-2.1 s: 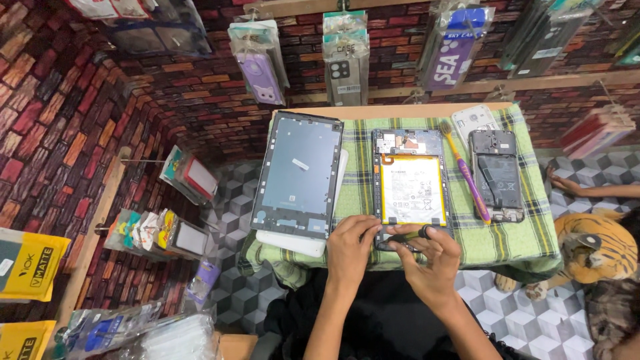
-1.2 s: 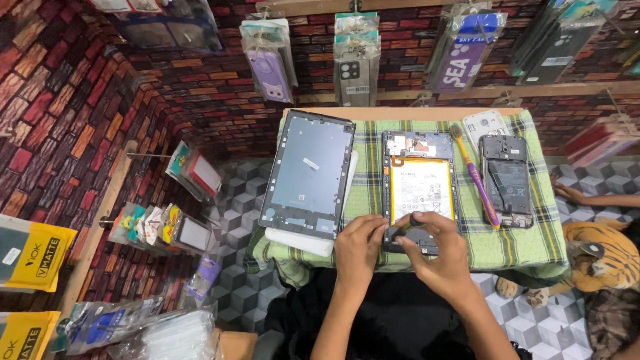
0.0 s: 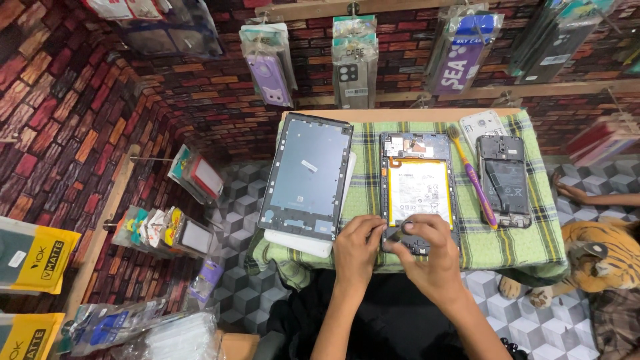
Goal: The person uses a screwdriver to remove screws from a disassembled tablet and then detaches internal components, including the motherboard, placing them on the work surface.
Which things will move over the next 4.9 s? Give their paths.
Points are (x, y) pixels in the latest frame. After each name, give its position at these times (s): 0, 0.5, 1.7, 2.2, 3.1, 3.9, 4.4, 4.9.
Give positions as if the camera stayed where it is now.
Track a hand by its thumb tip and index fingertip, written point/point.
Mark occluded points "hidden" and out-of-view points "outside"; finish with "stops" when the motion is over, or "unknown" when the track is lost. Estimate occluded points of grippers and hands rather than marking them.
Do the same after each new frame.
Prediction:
green and black precision screwdriver: (399, 233) (406, 234) (420, 227) (432, 224) (483, 230) (465, 234) stops
left hand: (383, 226)/(381, 220) (383, 225)/(381, 220) (385, 227)/(384, 217) (395, 244)/(394, 228) (337, 206)/(337, 196) (409, 223)/(406, 209) stops
right hand: (391, 247)/(412, 223) (409, 241)/(421, 220) (416, 238)/(447, 216) (428, 235)/(467, 214) (471, 238)/(522, 223) (452, 244)/(490, 224) (456, 244)/(492, 224) (452, 244)/(483, 223)

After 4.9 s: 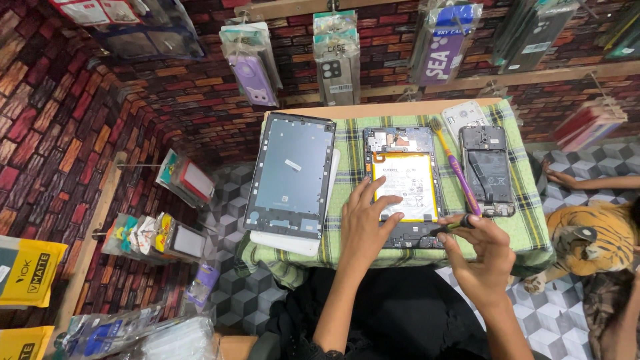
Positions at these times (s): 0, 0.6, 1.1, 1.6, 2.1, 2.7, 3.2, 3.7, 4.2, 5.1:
green and black precision screwdriver: (451, 226) (445, 222) (445, 223) (449, 219) (447, 220) (445, 223) (449, 219) (454, 216) (498, 222) (477, 222)
left hand: (403, 216)/(398, 203) (403, 216)/(399, 203) (403, 216)/(399, 202) (403, 215)/(399, 202) (404, 218)/(400, 206) (404, 218)/(400, 205) (407, 223)/(404, 206) (408, 234)/(407, 226) (311, 206)/(309, 202) (393, 209)/(391, 205)
right hand: (442, 236)/(471, 213) (442, 231)/(467, 210) (447, 228)/(471, 207) (447, 228)/(475, 208) (441, 228)/(469, 209) (444, 232)/(464, 213) (442, 229)/(469, 204) (440, 227)/(487, 205) (483, 231)/(536, 212) (461, 230)/(502, 212)

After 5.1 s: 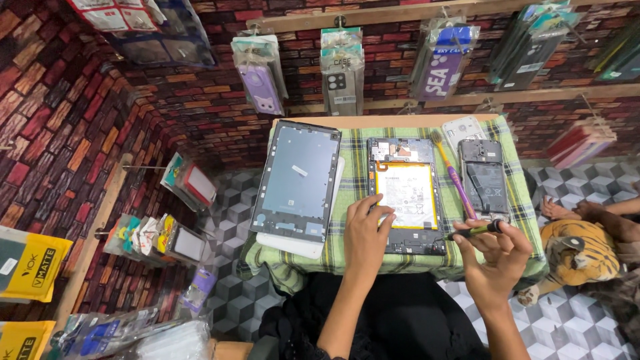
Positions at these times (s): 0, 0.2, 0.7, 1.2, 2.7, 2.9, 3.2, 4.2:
green and black precision screwdriver: (473, 231) (468, 232) (460, 232) (463, 231) (464, 231) (475, 230) stops
left hand: (393, 217)/(390, 213) (392, 217)/(390, 213) (394, 217)/(392, 213) (395, 217)/(393, 214) (397, 218)/(394, 214) (400, 219)/(395, 214) (411, 233)/(403, 219) (410, 234)/(404, 221)
right hand: (458, 239)/(498, 222) (454, 240)/(492, 222) (449, 242)/(480, 222) (456, 240)/(483, 223) (455, 236)/(484, 216) (463, 234)/(500, 217) (462, 234)/(498, 216) (463, 234)/(492, 213)

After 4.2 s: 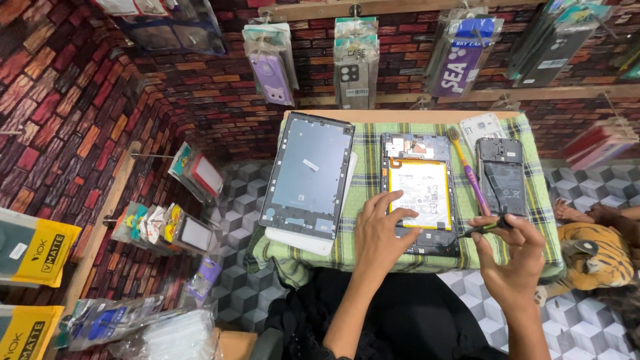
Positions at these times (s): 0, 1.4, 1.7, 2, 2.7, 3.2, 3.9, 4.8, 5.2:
right hand: (474, 235)/(507, 215) (480, 235)/(519, 217) (479, 235)/(517, 217) (481, 235)/(514, 219) (479, 233)/(515, 215) (489, 235)/(520, 222) (489, 236)/(522, 221) (489, 237)/(527, 221) (484, 239)/(522, 219)

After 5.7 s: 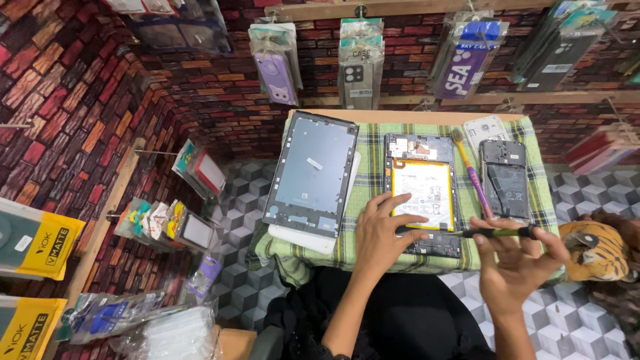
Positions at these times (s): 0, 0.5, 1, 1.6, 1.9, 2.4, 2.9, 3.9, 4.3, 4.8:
green and black precision screwdriver: (493, 233) (464, 229) (504, 239) (493, 239) (490, 240) (493, 243) (491, 244) (489, 245) (489, 242) (479, 232)
left hand: (428, 239)/(424, 223) (421, 235)/(417, 233) (395, 212)/(391, 213) (377, 207)/(373, 203) (413, 218)/(408, 214) (413, 218)/(409, 214) (413, 218)/(409, 214) (426, 236)/(412, 218) stops
right hand: (479, 237)/(529, 232) (449, 235)/(494, 223) (486, 241)/(541, 239) (477, 243)/(525, 236) (473, 243)/(520, 235) (476, 245)/(524, 239) (474, 247)/(520, 240) (472, 247)/(516, 240) (472, 246)/(513, 237) (463, 241)/(498, 218)

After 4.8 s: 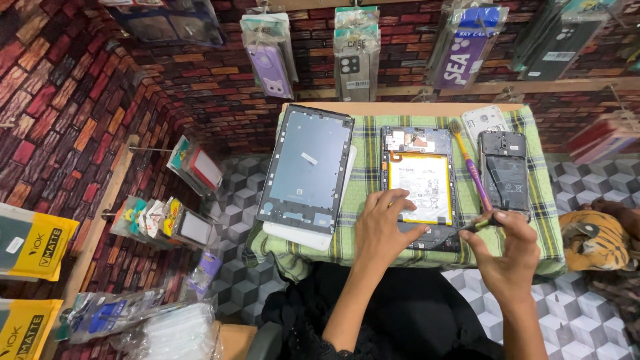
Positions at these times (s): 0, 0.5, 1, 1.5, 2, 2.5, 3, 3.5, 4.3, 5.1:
green and black precision screwdriver: (479, 225) (483, 227) (479, 229) (494, 231) (480, 231) (465, 240) (450, 239) (426, 254) (479, 260) (457, 304)
left hand: (425, 230)/(410, 213) (425, 230)/(411, 213) (425, 230)/(411, 212) (429, 234)/(416, 215) (425, 234)/(421, 228) (350, 200)/(349, 194) (366, 195)/(366, 187) (397, 200)/(403, 189) stops
right hand: (462, 234)/(497, 211) (478, 236)/(509, 214) (466, 239)/(503, 218) (478, 236)/(528, 223) (465, 232)/(519, 227) (457, 243)/(468, 214) (428, 244)/(441, 221) (412, 249)/(417, 234) (463, 243)/(448, 231) (448, 288)/(448, 270)

